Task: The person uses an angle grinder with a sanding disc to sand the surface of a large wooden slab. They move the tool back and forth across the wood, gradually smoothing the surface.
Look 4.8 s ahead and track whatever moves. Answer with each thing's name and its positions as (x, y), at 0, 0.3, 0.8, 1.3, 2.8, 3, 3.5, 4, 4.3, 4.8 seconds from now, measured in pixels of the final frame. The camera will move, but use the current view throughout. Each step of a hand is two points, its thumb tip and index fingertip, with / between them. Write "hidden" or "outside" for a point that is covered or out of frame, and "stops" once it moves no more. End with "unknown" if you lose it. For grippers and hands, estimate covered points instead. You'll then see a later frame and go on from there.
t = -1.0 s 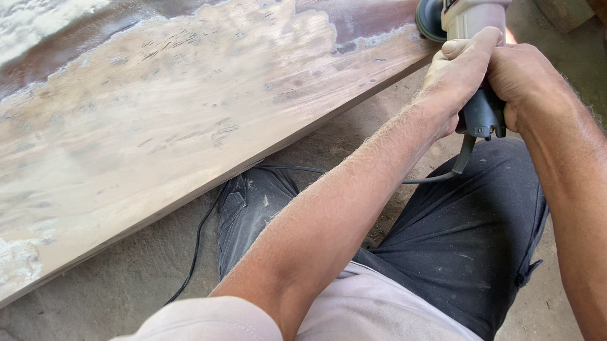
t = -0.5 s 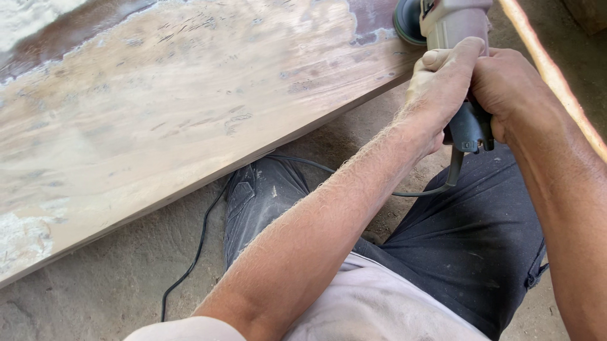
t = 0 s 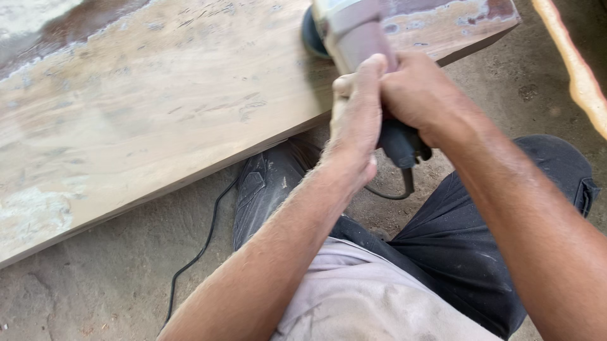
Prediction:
corded angle grinder with sanding disc: (368, 63) (491, 47) (420, 58) (465, 58) (543, 60) (532, 56) (489, 60) (548, 31) (526, 24) (419, 32)
left hand: (380, 65)/(364, 77) (516, 37)/(487, 53) (435, 54)/(426, 72) (480, 53)/(457, 70) (575, 56)/(558, 74) (557, 54)/(523, 65) (509, 60)/(488, 78) (579, 32)/(563, 56) (555, 23)/(544, 43) (435, 30)/(430, 49)
right hand: (349, 84)/(368, 83) (460, 55)/(467, 68) (402, 70)/(411, 74) (436, 67)/(443, 79) (512, 60)/(520, 72) (511, 56)/(511, 67) (473, 69)/(468, 73) (522, 34)/(522, 48) (499, 24)/(505, 36) (405, 49)/(409, 57)

